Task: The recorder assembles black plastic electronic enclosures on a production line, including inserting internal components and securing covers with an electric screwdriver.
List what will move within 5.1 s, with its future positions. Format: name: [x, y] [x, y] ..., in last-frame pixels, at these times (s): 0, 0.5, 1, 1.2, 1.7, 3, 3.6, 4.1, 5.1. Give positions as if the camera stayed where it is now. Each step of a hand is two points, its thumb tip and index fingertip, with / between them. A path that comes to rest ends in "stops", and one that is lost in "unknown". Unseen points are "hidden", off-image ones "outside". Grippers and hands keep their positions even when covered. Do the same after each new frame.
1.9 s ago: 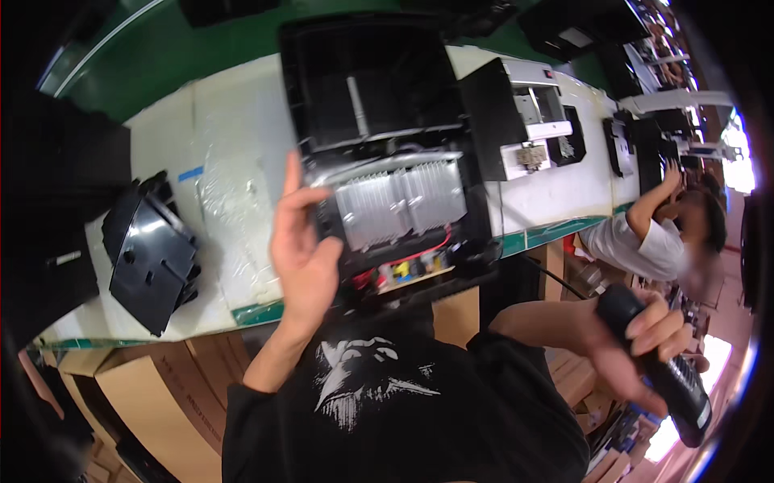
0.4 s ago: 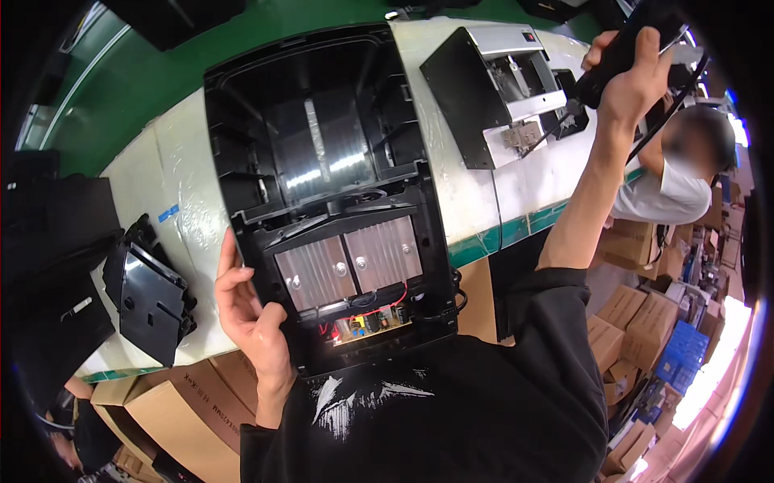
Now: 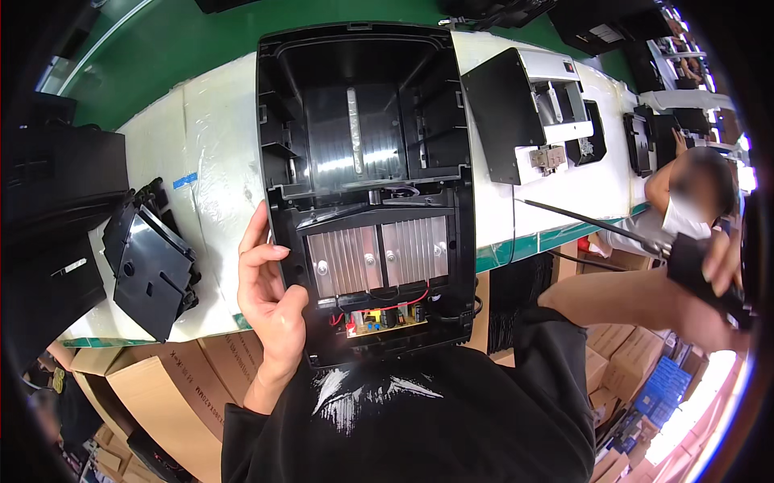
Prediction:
open black enclosure with heat sinks: [368, 197] [372, 195] [374, 196] [372, 199] [378, 199] [368, 196] [384, 189] [371, 212] [363, 218]
black electric screwdriver: [711, 278] [676, 227] [621, 197] [606, 191] [605, 183] [675, 266] [668, 138] [650, 117] outside
left hand: [295, 288]/[284, 253] [300, 286]/[288, 252] [299, 287]/[287, 257] [299, 288]/[286, 259] [301, 289]/[291, 259] [290, 294]/[274, 252] [299, 270]/[301, 240] [264, 227]/[265, 214] [272, 229]/[273, 216]

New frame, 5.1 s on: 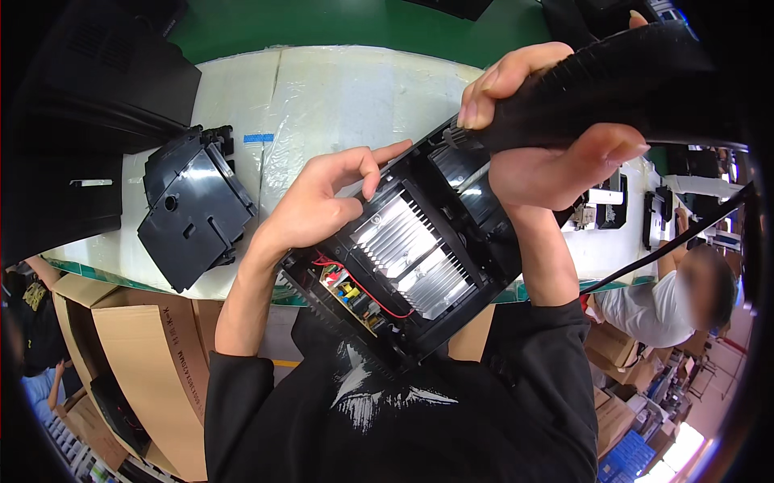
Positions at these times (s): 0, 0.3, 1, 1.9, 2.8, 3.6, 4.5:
open black enclosure with heat sinks: [433, 223] [431, 225] [430, 222] [456, 194] stops
black electric screwdriver: [593, 94] [588, 96] [564, 69] [657, 349] [571, 268] [574, 262] [579, 262]
assembled black appliance: [453, 6] [453, 6] [453, 6] [453, 6] outside hidden [59, 249]
left hand: [354, 209]/[363, 197] [356, 208]/[364, 198] [355, 205]/[362, 192] [474, 21]/[495, 1] unknown
right hand: [659, 198]/[509, 71] [643, 187]/[494, 75] [598, 148]/[467, 55] [666, 364]/[677, 333] [575, 260]/[577, 261] [578, 250]/[576, 251] [579, 247]/[578, 249]

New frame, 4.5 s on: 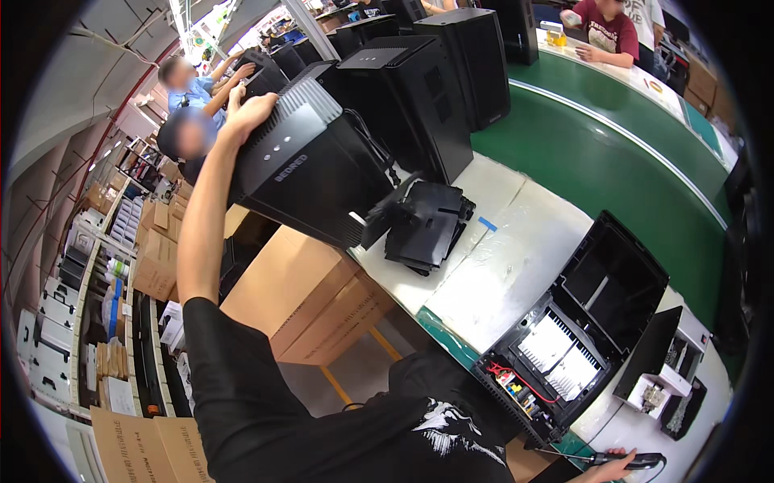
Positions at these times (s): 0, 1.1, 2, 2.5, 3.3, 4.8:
black electric screwdriver: [629, 460] [634, 456] [648, 451] [648, 447] [641, 449] hidden
assembled black appliance: [312, 163] [328, 159] stops
black plastic cover panel: [389, 211] [389, 211] [389, 211] [389, 211] [389, 211] [399, 370]
left hand: [261, 94]/[251, 90] [238, 68]/[231, 90] [415, 338]/[416, 356] [379, 371]/[378, 373] [416, 308]/[410, 312] [351, 459]/[350, 457]
right hand: [637, 445]/[635, 450] [640, 446]/[638, 450] [652, 441]/[650, 445] [655, 456]/[657, 459] [657, 422]/[664, 420] [382, 377]/[363, 369]

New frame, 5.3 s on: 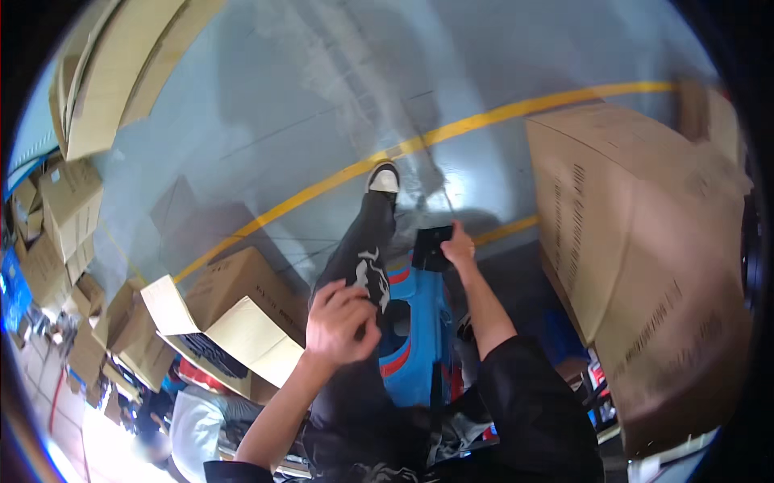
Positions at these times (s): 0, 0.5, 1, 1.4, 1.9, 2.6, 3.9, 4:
black plastic cover panel: [433, 248] [457, 293] outside [525, 482] stops
left hand: [365, 318]/[369, 318] [431, 246]/[426, 241] [470, 321]/[461, 304] [466, 351]/[463, 344] outside outside outside outside
right hand: [446, 241]/[452, 223] [479, 434]/[504, 429] outside [531, 480]/outside outside [374, 463]/[373, 465] outside outside

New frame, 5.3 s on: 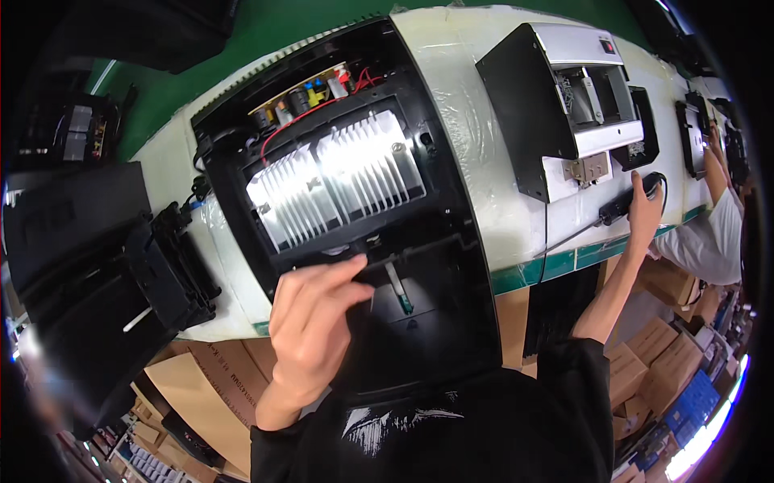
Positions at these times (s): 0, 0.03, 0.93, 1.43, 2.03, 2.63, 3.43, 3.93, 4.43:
open black enclosure with heat sinks: [357, 229] [355, 223] [310, 264] [295, 271] [290, 269] [314, 227] [300, 220] [332, 204] [370, 179]
black electric screwdriver: [631, 199] [631, 199] [690, 297] [690, 328] [715, 318] [711, 355] [719, 317] [716, 330] [715, 350]
left hand: [344, 296]/[355, 286] [342, 299]/[354, 290] [342, 355]/[300, 332] [356, 364]/[317, 334] [351, 360]/[328, 344] [352, 342]/[328, 334] [355, 345]/[334, 340] [355, 346]/[335, 344] [323, 335]/[294, 317]
right hand: [636, 171]/[661, 180] [636, 173]/[661, 184] [712, 303]/[716, 251] [720, 338]/[734, 267] unknown

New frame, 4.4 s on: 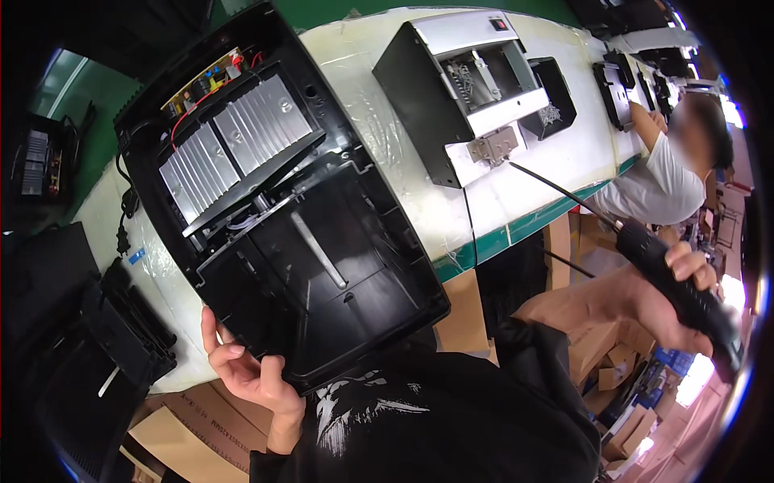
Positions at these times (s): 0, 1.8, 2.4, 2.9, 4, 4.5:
open black enclosure with heat sinks: [278, 205] [290, 219] [292, 231] [284, 225] [284, 204] [286, 220]
black electric screwdriver: [677, 287] [559, 406] [549, 385] [595, 370] [636, 35] [702, 348]
left hand: [273, 361]/[241, 349] [272, 347]/[242, 335] [275, 347]/[247, 335] [276, 343]/[250, 333] [313, 322]/[306, 315] [312, 321]/[305, 305]
right hand: [692, 370]/[699, 286] outside/[644, 470] outside/[546, 391] [629, 454]/[601, 369] unknown

